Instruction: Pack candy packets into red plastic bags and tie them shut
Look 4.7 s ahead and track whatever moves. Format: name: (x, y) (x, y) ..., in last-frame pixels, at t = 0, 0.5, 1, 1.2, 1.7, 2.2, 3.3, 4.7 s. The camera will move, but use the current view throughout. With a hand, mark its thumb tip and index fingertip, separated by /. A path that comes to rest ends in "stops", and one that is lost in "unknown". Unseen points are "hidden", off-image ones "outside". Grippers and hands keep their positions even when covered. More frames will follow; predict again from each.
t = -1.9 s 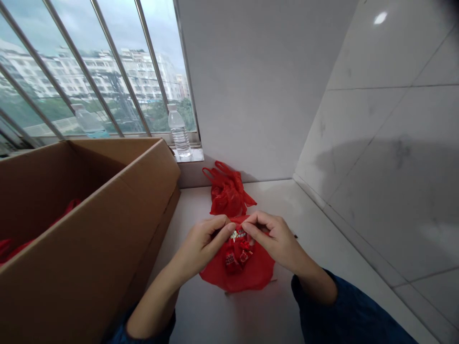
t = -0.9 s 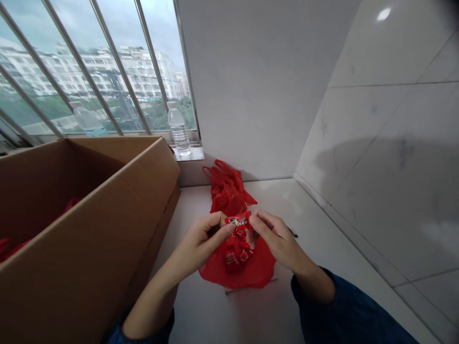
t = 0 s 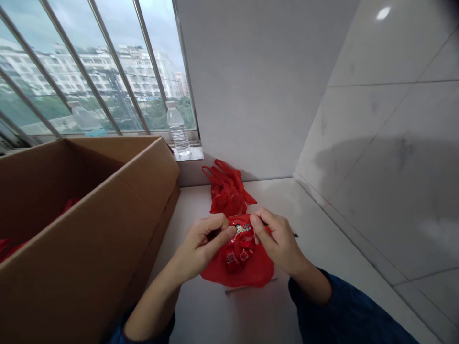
red plastic bag of candy: (238, 262) (238, 262) (238, 262) (238, 262) (238, 262) (240, 254) (241, 254) (246, 253)
small red patterned candy packet: (242, 227) (237, 228) (236, 227) (236, 228) (250, 247) hidden hidden hidden
left hand: (235, 228)/(220, 244) (235, 232)/(226, 243) (230, 232)/(224, 243) (232, 232)/(224, 242) (225, 230)/(221, 244) (229, 235)/(227, 249) (233, 237)/(227, 248) (229, 239)/(222, 249)
right hand: (251, 218)/(256, 234) (243, 229)/(241, 230) (241, 230)/(239, 231) (242, 229)/(240, 229) (249, 238)/(253, 248) unknown

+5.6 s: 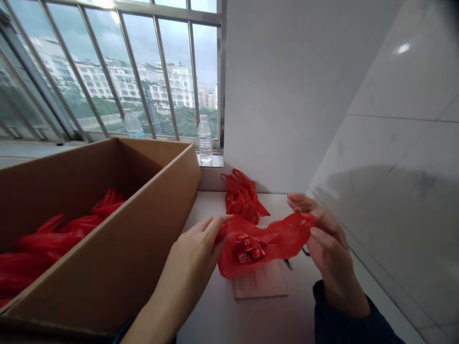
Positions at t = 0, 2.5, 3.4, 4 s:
red plastic bag of candy: (258, 245) (268, 254) (269, 262) (273, 262)
left hand: (223, 237)/(231, 224) (247, 249)/(247, 208) (251, 255)/(259, 216) (249, 247)/(251, 237)

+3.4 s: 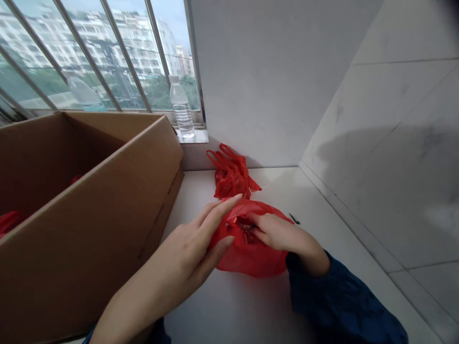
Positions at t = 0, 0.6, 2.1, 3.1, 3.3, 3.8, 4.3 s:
red candy packet with white rectangular label: (245, 226) (248, 221) (247, 213) (249, 212) (249, 212) (245, 199) (244, 200)
left hand: (231, 240)/(239, 197) (232, 229)/(235, 218) (233, 211)/(222, 225) (233, 212)/(228, 221) (233, 210)/(228, 220) (234, 203)/(233, 216) (236, 208)/(231, 222)
right hand: (252, 227)/(245, 227) (249, 233)/(238, 235) (257, 198)/(260, 208) (261, 197)/(261, 208) (261, 197)/(263, 208) (259, 198)/(263, 218) (258, 197)/(263, 216)

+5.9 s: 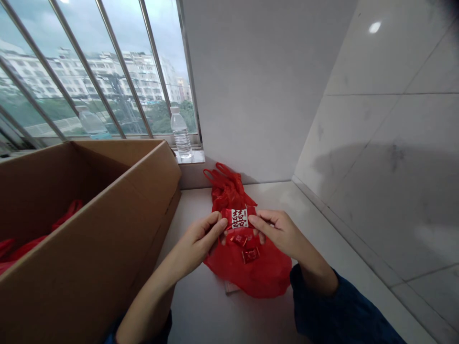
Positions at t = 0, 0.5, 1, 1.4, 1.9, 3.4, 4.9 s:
red candy packet with white rectangular label: (238, 218) (238, 218) (237, 218) (237, 218) (238, 218) (233, 254) (233, 254)
left hand: (230, 220)/(224, 236) (228, 219)/(225, 236) (229, 220)/(224, 238) (229, 219)/(224, 237) (230, 221)/(227, 236) (230, 232)/(234, 215) (229, 223)/(223, 238)
right hand: (249, 217)/(259, 237) (249, 216)/(257, 237) (248, 216)/(256, 237) (249, 215)/(253, 237) (248, 214)/(242, 209) (243, 238)/(241, 237) (239, 230)/(241, 242)

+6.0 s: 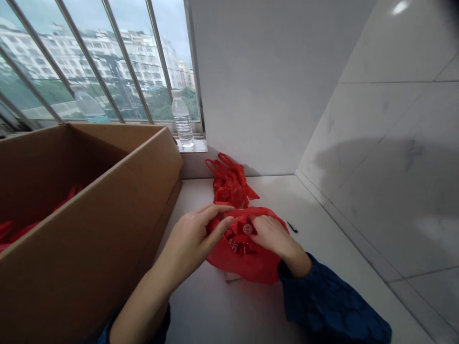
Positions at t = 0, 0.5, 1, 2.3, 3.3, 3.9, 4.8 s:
left hand: (231, 219)/(235, 212) (231, 220)/(233, 208) (241, 234)/(228, 245) (232, 218)/(220, 237) (231, 219)/(217, 237) stops
right hand: (249, 230)/(247, 227) (251, 239)/(245, 232) (249, 220)/(245, 216) (248, 212)/(245, 221) (251, 209)/(246, 222) (252, 208)/(252, 226) (251, 207)/(250, 225)

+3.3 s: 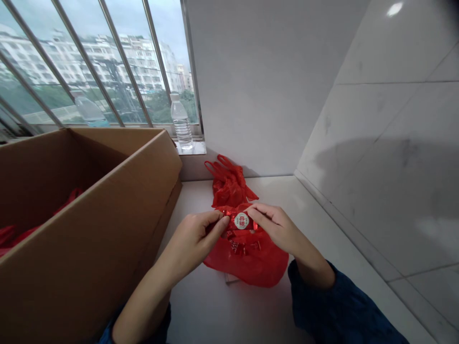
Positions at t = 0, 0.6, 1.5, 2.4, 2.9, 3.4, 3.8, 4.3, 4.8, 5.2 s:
red plastic bag of candy: (247, 254) (247, 254) (247, 254) (247, 254) (247, 254) (247, 254) (245, 252) (251, 255) (248, 253) (250, 223)
red candy packet with round white label: (242, 221) (241, 221) (241, 221) (241, 221) (241, 222) (242, 222) (244, 240) (238, 243) (238, 243) hidden
left hand: (230, 220)/(216, 238) (230, 219)/(217, 238) (229, 220)/(215, 238) (230, 220)/(214, 238) (230, 220)/(215, 238) (230, 221)/(214, 240) (232, 229)/(220, 249) (225, 250)/(230, 241) (206, 244)/(215, 221) (203, 182)/(200, 171)
right hand: (249, 210)/(245, 223) (250, 208)/(251, 227) (249, 208)/(249, 226) (250, 209)/(249, 226) (249, 209)/(246, 225) (250, 209)/(251, 226) (245, 225)/(243, 234) (272, 265)/(263, 250) (295, 288)/(304, 287) (308, 175)/(302, 186)

